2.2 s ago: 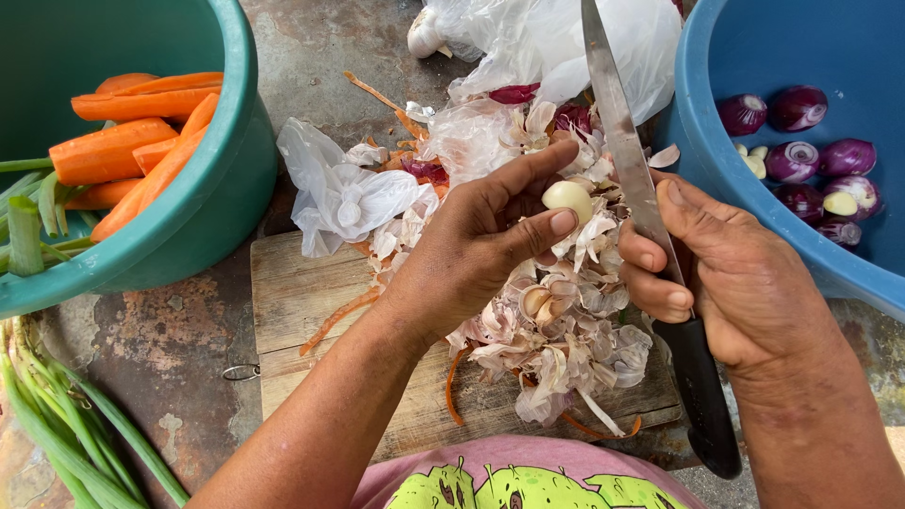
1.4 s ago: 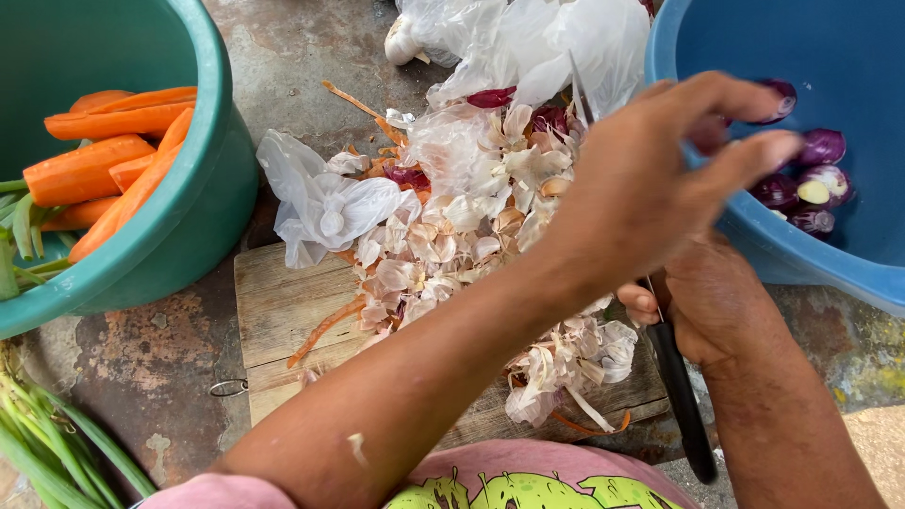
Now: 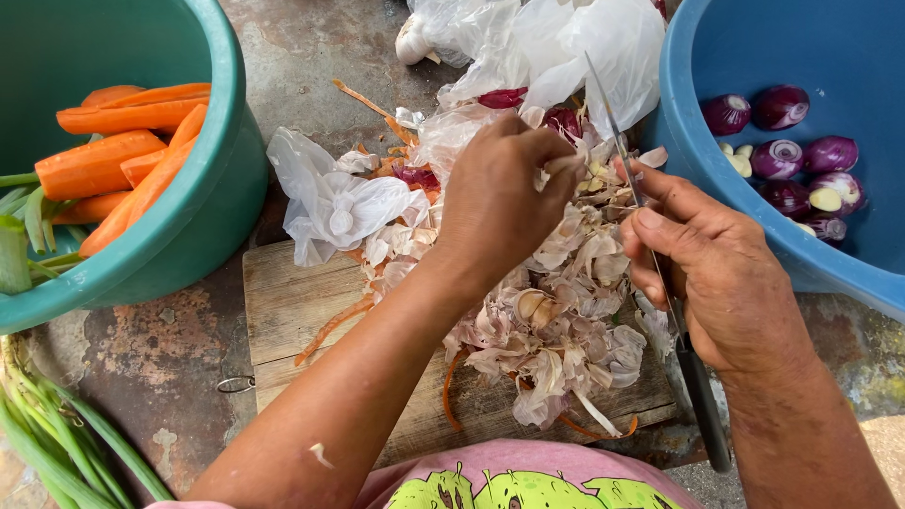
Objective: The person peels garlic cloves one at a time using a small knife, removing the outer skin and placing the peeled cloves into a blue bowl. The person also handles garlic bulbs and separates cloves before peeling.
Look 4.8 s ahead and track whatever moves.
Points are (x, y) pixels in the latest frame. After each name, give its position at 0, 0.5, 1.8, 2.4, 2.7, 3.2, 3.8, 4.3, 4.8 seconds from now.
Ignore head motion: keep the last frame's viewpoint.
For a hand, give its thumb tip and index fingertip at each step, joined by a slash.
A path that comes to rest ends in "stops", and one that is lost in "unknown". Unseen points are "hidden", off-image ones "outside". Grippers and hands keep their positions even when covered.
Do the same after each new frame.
black-handled knife: (656, 266) (596, 238) (617, 284) (618, 284) (617, 285) (616, 283) (606, 282) (621, 288) (620, 288)
small garlic clove: (563, 167) (552, 165) (538, 192) (545, 201) (538, 202) (532, 197) (533, 205) (529, 198) (535, 203)
left hand: (579, 170)/(563, 168) (520, 156)/(543, 158) (528, 201)/(537, 164) (538, 210)/(542, 174) (524, 205)/(530, 182) (525, 202)/(533, 182) (521, 201)/(525, 185) (513, 194)/(515, 183) (522, 198)/(535, 181)
right hand: (649, 215)/(627, 178) (583, 241)/(577, 171) (576, 237)/(550, 185) (617, 202)/(566, 203) (610, 211)/(574, 207) (609, 206)/(567, 202) (592, 233)/(549, 196) (616, 212)/(558, 209) (612, 207)/(575, 217)

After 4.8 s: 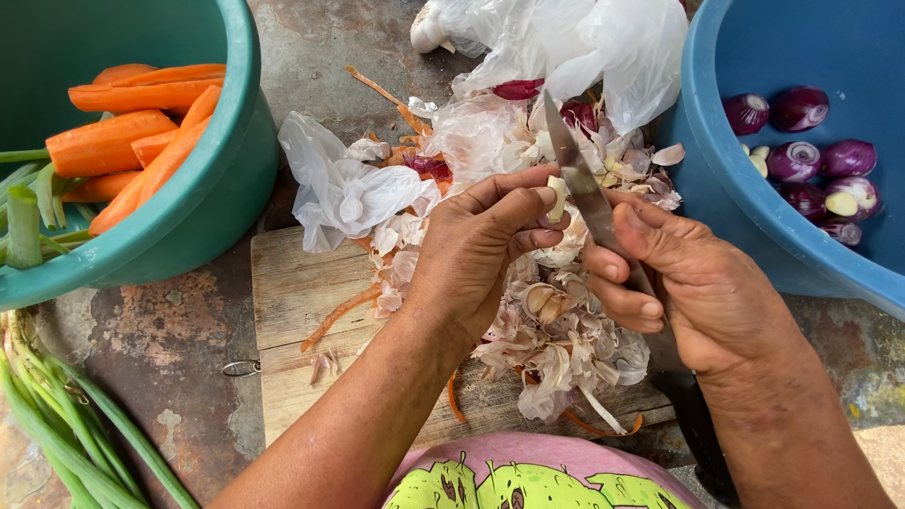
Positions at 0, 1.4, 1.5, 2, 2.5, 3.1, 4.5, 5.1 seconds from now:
black-handled knife: (638, 286) (651, 283) (652, 281) (641, 286) (648, 284) (658, 278) (664, 306) (659, 280)
small garlic clove: (554, 197) (561, 194) (560, 190) (550, 189) (554, 196) (551, 190) (843, 89) hidden
large curved garlic clove: (542, 300) (542, 300) (542, 300) (542, 300) (542, 300) (542, 300) (542, 300) (538, 248)
left hand: (542, 191)/(555, 173) (550, 205)/(555, 177) (543, 194)/(546, 166) (536, 187)/(540, 178) (533, 188)/(551, 172) (537, 192)/(542, 172) (849, 93)/(868, 27) (549, 307)/(544, 273)
right hand: (634, 202)/(593, 212) (648, 209)/(589, 200) (650, 204)/(600, 212) (621, 230)/(580, 193) (650, 209)/(603, 217) (667, 199)/(610, 188) (620, 231)/(623, 240) (640, 212)/(620, 226)

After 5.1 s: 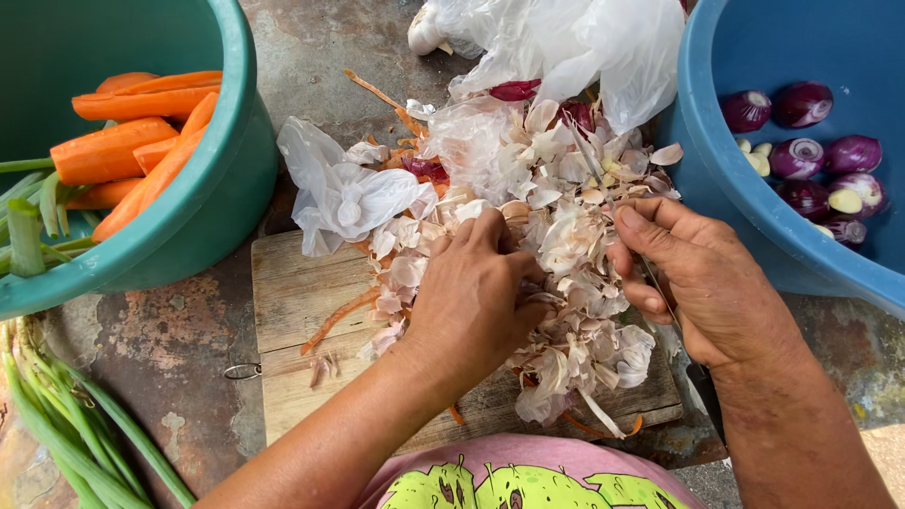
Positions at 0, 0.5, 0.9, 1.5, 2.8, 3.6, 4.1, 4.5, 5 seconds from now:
black-handled knife: (652, 280) (657, 290) (588, 245) (572, 233) (629, 268) (619, 264) (619, 276) (620, 279) (606, 272)
large curved garlic clove: (529, 251) (523, 205) (526, 211) (531, 210) (563, 233) (528, 201) (534, 192) stops
left hand: (542, 308)/(537, 275) (518, 191)/(514, 188) (545, 209)/(540, 208) (547, 206)/(549, 203) (556, 220)/(570, 210) (513, 208)/(511, 184) (516, 201)/(525, 178) stops
right hand: (631, 212)/(613, 226) (625, 216)/(618, 213) (577, 257)/(563, 198) (570, 236)/(558, 207) (633, 195)/(616, 228) (593, 215)/(593, 212) (594, 230)/(560, 191) (588, 230)/(562, 194) (584, 237)/(559, 195)

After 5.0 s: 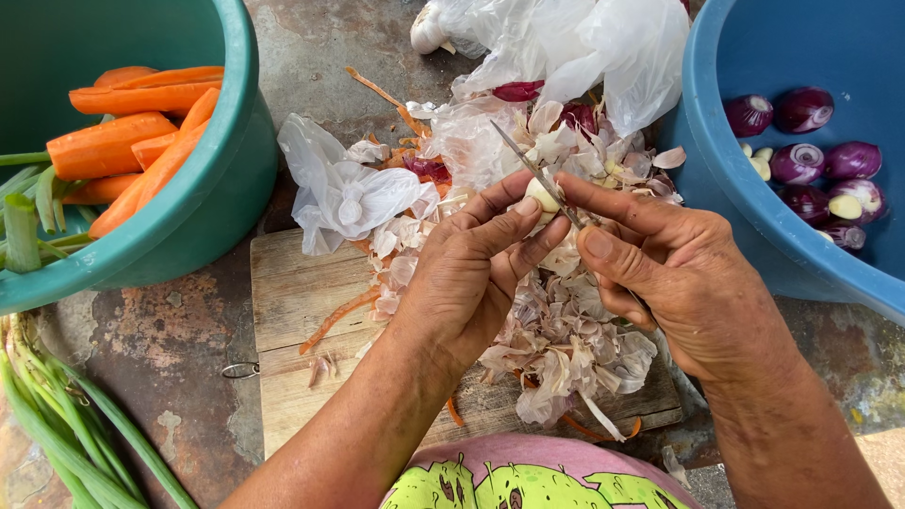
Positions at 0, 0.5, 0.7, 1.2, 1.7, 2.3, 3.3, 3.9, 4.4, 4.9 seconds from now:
black-handled knife: (615, 276) (636, 282) (634, 280) (634, 288) (637, 290) (625, 291) (623, 302) (617, 301) stops
large curved garlic clove: (543, 194) (552, 195) (553, 193) (550, 198) (555, 208) (552, 203) (547, 218) (540, 220) (536, 232) (530, 214)
left hand: (527, 202)/(535, 178) (536, 210)/(541, 169) (539, 206)/(540, 169) (537, 216)/(546, 174) (555, 227)/(519, 132) (560, 224)/(543, 196) (553, 232)/(541, 211) (543, 235)/(535, 218) (532, 238)/(538, 221) (526, 209)/(524, 200)
right hand: (594, 241)/(568, 198) (632, 213)/(587, 195) (629, 228)/(578, 191) (635, 223)/(576, 226) (634, 222)/(594, 209) (607, 227)/(573, 207) (612, 220)/(565, 217) (594, 233)/(552, 211) (594, 229)/(549, 220) (595, 246)/(552, 211)

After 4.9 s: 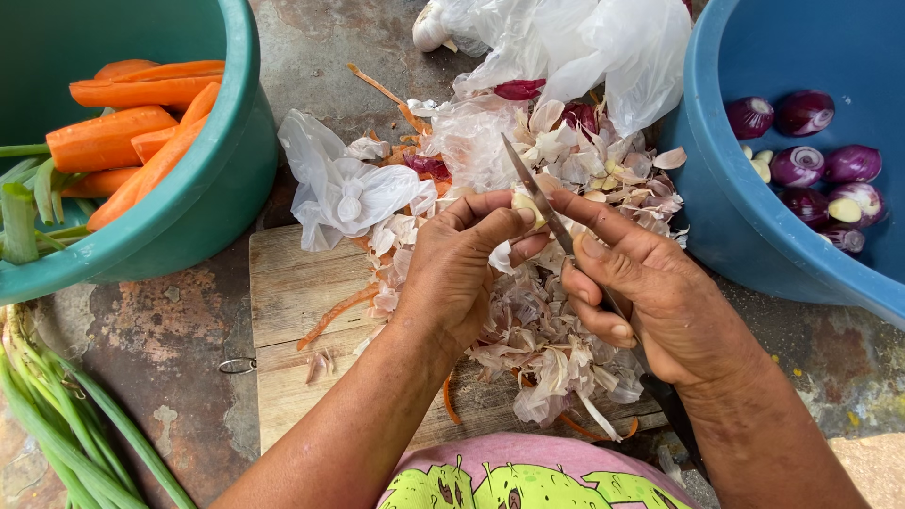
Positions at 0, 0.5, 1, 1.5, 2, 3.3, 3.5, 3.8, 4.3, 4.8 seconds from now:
black-handled knife: (611, 298) (612, 294) (611, 294) (641, 280) (598, 274) (612, 287) (620, 287) (629, 284) (634, 283) (641, 281)
large curved garlic clove: (527, 211) (530, 212) (528, 211) (529, 213) (531, 199) (534, 214) (534, 214) (539, 190) (537, 188) (542, 201)
left hand: (523, 205)/(521, 197) (516, 212)/(515, 210) (510, 205)/(509, 207) (511, 212)/(512, 199) (517, 197)/(517, 191) (550, 230)/(529, 166) (552, 232)/(527, 156) (531, 197)/(536, 190) (526, 197)/(542, 176) (535, 207)/(541, 167)
right hand: (591, 243)/(549, 208) (596, 236)/(552, 221) (590, 246)/(549, 213) (629, 203)/(590, 188) (573, 248)/(548, 198) (581, 244)/(548, 195) (592, 236)/(559, 200) (609, 223)/(575, 189) (628, 218)/(577, 180) (637, 208)/(594, 182)

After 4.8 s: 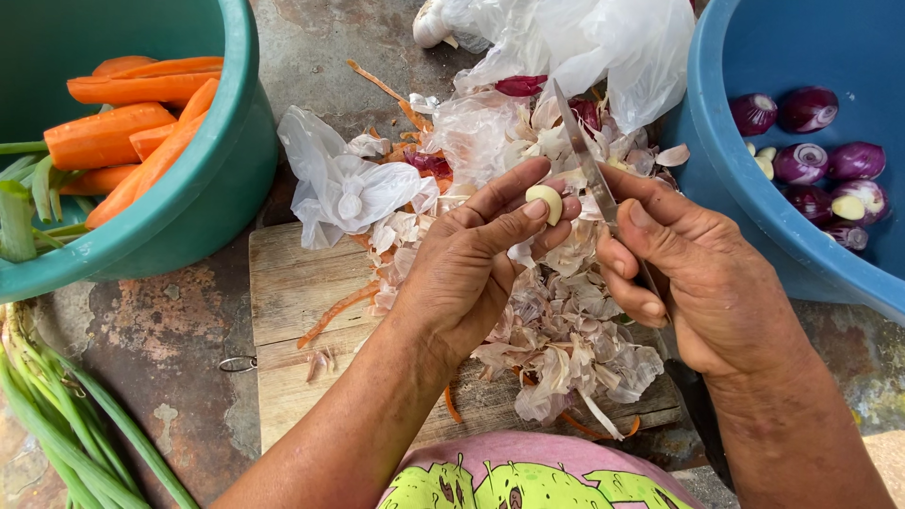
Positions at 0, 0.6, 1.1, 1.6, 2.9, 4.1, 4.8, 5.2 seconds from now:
black-handled knife: (645, 280) (669, 298) (674, 284) (661, 279) (648, 288) (648, 288) (648, 283) (639, 289)
large curved garlic clove: (546, 201) (781, 79) hidden hidden hidden hidden hidden hidden
pale garlic clove: hidden hidden hidden (558, 207) (574, 186) (578, 188) (592, 193) (564, 187)
left hand: (539, 207)/(545, 167) (811, 86)/(779, 67) (581, 200)/(584, 182) (568, 218)/(558, 209) (552, 177)/(578, 162) (577, 205)/(578, 171) (557, 193)/(566, 181) (564, 197)/(564, 181)
right hand: (641, 207)/(597, 182) (636, 203)/(632, 252) (665, 206)/(638, 219) (654, 219)/(621, 186) (649, 201)/(616, 223) (647, 204)/(598, 196) (647, 199)/(598, 191) (622, 212)/(579, 185)

